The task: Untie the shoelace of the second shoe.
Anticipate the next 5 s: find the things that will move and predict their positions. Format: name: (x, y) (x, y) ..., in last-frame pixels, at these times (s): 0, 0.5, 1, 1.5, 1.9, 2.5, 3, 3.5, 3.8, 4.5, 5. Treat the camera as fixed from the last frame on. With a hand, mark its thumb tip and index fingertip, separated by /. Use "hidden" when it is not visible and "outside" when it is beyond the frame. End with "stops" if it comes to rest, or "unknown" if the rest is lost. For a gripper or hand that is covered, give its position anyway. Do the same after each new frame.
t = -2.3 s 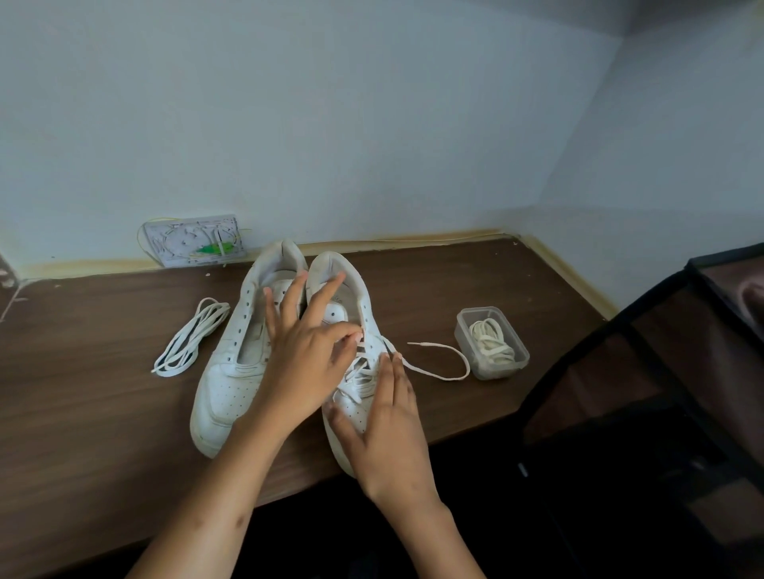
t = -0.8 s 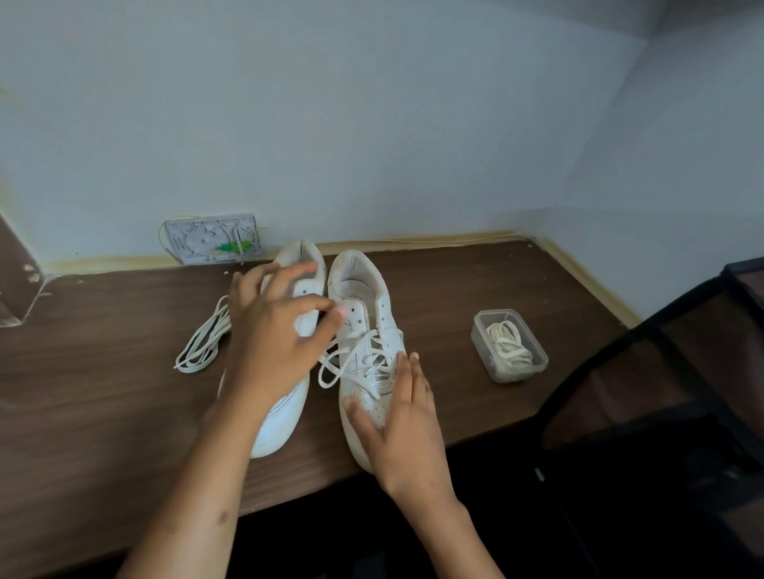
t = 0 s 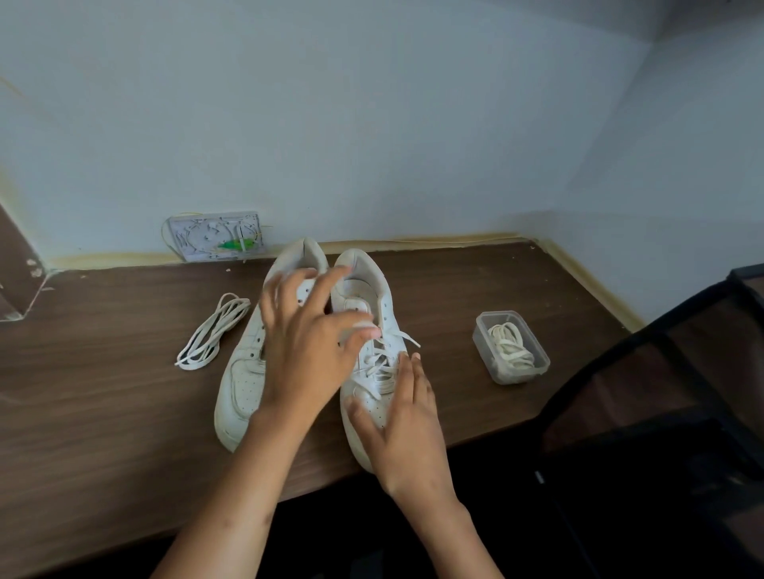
loose white shoelace: (375, 365) (354, 364) (355, 354) (377, 354) (379, 351) (356, 344) (356, 341) (384, 342) (360, 346) (397, 348) (359, 348)
left hand: (374, 329)/(370, 318) (285, 270)/(279, 264) (368, 366)/(350, 318) (373, 383)/(354, 331) (377, 388)/(370, 343) (397, 439)/(389, 378) (398, 437)/(389, 375) (401, 439)/(390, 370) (400, 438)/(390, 374) (407, 438)/(387, 360) (408, 432)/(387, 367)
right hand: (352, 391)/(407, 343) (349, 392)/(405, 343) (374, 337)/(373, 320) (408, 328)/(391, 336) (385, 335)/(395, 309) (403, 333)/(394, 327) (387, 336)/(385, 323) (497, 318)/(503, 312) (389, 337)/(386, 325) (483, 338)/(479, 307) (387, 341)/(381, 335)

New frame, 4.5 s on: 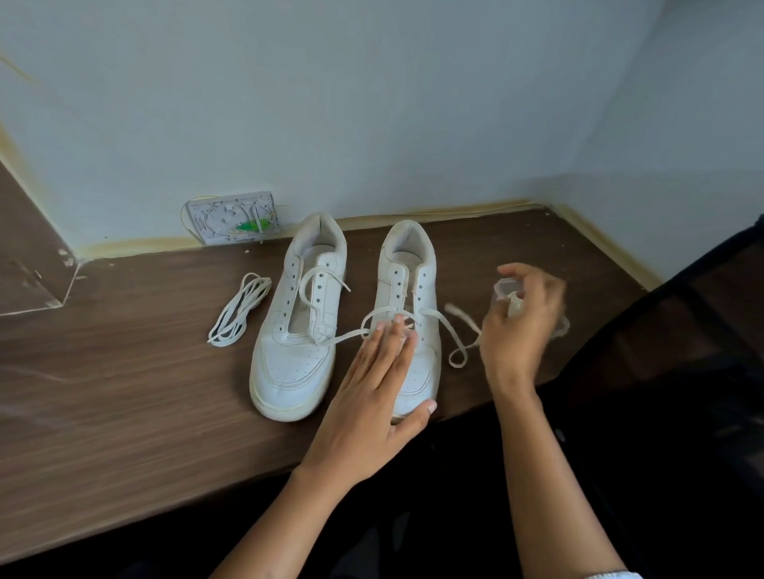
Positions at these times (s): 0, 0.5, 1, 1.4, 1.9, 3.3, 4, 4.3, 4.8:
loose white shoelace: (418, 316) (381, 318) (413, 315) (394, 316) (393, 316) (412, 321) (442, 316) (440, 314) (429, 319)
right hand: (502, 302)/(498, 271) (408, 310)/(402, 305) (450, 292)/(449, 296) (406, 312)/(408, 298) (410, 314)/(407, 314) (412, 307)/(419, 303) (495, 288)/(500, 285) (490, 286)/(497, 286) (450, 301)/(442, 305)

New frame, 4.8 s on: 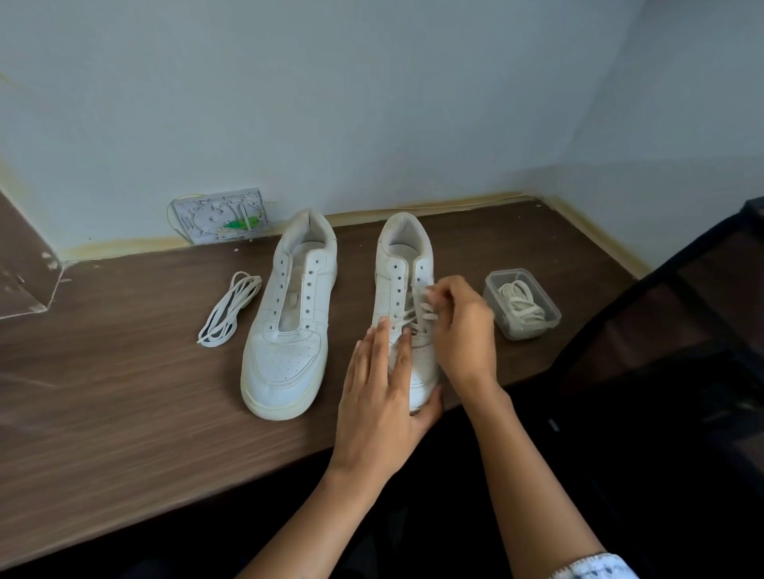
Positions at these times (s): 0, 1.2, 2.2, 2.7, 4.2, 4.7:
loose white shoelace: (420, 314) (439, 315) (420, 309) (427, 311) (422, 310) (407, 317)
left hand: (433, 385)/(399, 335) (412, 301)/(411, 302) (368, 263)/(379, 290) (411, 301)/(404, 313) (398, 301)/(396, 298) (319, 251)/(314, 250)
right hand: (441, 295)/(433, 299) (383, 378)/(436, 314) (373, 360)/(433, 309) stops

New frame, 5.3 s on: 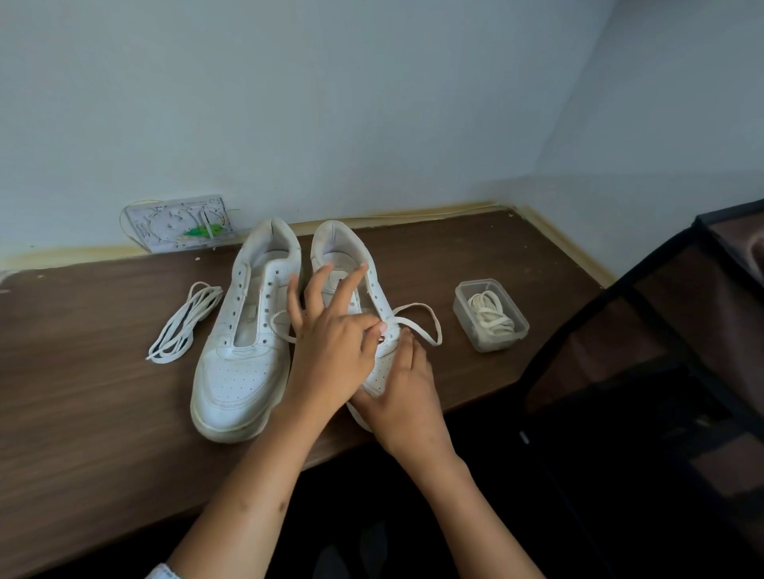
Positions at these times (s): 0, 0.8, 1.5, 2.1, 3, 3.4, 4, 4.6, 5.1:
loose white shoelace: (387, 326) (376, 326) (361, 328) (331, 324) (356, 336) (326, 335) stops
left hand: (383, 327)/(381, 336) (383, 335)/(373, 331) (349, 300)/(350, 295) (278, 252)/(291, 247) (365, 313)/(359, 305) (298, 256)/(297, 259) (367, 369)/(353, 293) (363, 371)/(348, 288) (374, 383)/(351, 286)
right hand: (339, 377)/(403, 322) (333, 376)/(401, 322) (331, 374)/(401, 322) (331, 375)/(400, 319) (330, 373)/(399, 321) (330, 373)/(402, 321) (366, 329)/(360, 313) (407, 308)/(399, 303) (406, 313)/(399, 317)

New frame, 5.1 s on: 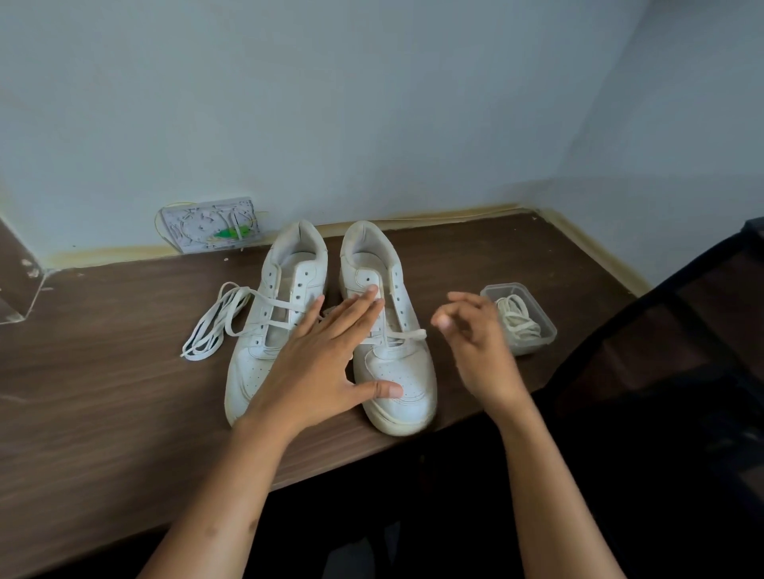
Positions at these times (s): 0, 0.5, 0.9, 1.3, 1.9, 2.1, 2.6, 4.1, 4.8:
loose white shoelace: (380, 337) (379, 340) (393, 333) (406, 327) (378, 336) (410, 322) (377, 333) (392, 335) (432, 343)
left hand: (404, 386)/(381, 288) (406, 384)/(382, 286) (404, 385)/(375, 280) (406, 385)/(389, 287) (406, 386)/(389, 287) (405, 383)/(386, 285) (403, 385)/(389, 289) (404, 386)/(399, 298) (401, 385)/(398, 299)
right hand: (433, 317)/(427, 321) (387, 337)/(386, 337) (425, 317)/(422, 306) (457, 308)/(446, 307) (396, 332)/(389, 331) (471, 309)/(458, 307) (401, 333)/(391, 320) (413, 346)/(408, 321) (527, 310)/(526, 300)

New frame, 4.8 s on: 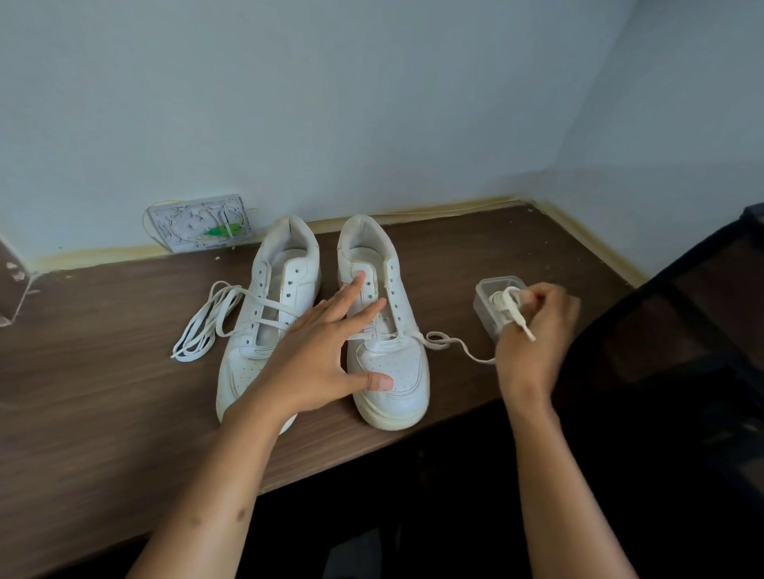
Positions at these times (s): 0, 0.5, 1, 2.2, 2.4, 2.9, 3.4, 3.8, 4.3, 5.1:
white sneaker: (380, 321) (382, 321) (387, 320) (386, 304) (387, 304) stops
loose white shoelace: (424, 339) (385, 336) (471, 328) (485, 353) (465, 323) (486, 358) (468, 362) (491, 360) (456, 365) (462, 364)
left hand: (395, 382)/(391, 294) (394, 378)/(394, 307) (393, 397)/(396, 365) (386, 376)/(391, 348) (387, 375)/(394, 351) (383, 379)/(391, 352) (387, 367)/(391, 350) (391, 368)/(393, 355) (397, 339)/(395, 341) (390, 322)/(397, 311)
right hand: (523, 303)/(521, 293) (395, 334)/(406, 337) (539, 302)/(539, 303) (405, 324)/(402, 328) (503, 300)/(492, 291) (396, 324)/(397, 327) (456, 326)/(458, 331) (389, 314)/(400, 319) (445, 324)/(444, 326) (516, 378)/(512, 376)

